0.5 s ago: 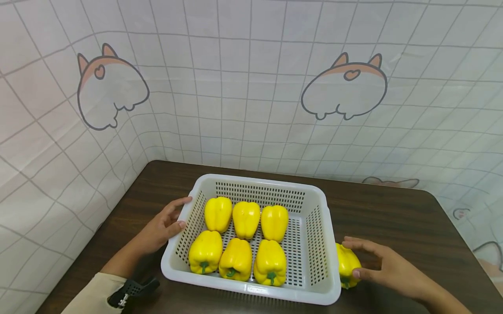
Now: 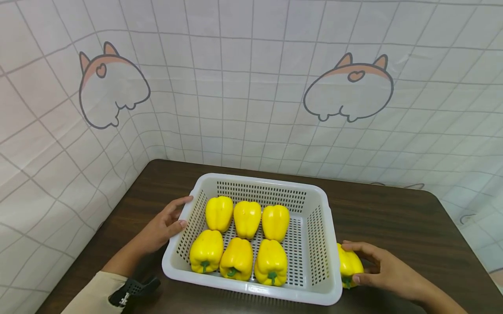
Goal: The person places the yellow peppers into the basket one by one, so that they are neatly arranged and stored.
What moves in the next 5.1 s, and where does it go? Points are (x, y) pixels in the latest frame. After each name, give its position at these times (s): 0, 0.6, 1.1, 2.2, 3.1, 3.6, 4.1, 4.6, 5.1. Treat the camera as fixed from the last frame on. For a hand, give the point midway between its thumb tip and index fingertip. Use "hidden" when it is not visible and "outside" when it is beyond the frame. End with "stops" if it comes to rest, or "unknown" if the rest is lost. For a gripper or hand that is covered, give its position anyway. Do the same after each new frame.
yellow bell pepper: (349, 266) (354, 258) (360, 247) (354, 239) (323, 234) (309, 234) (303, 235) (299, 238) (299, 238)
right hand: (343, 256) (352, 252) (362, 243) (359, 237) (327, 232) (311, 234) (303, 236) (298, 237) (297, 237)

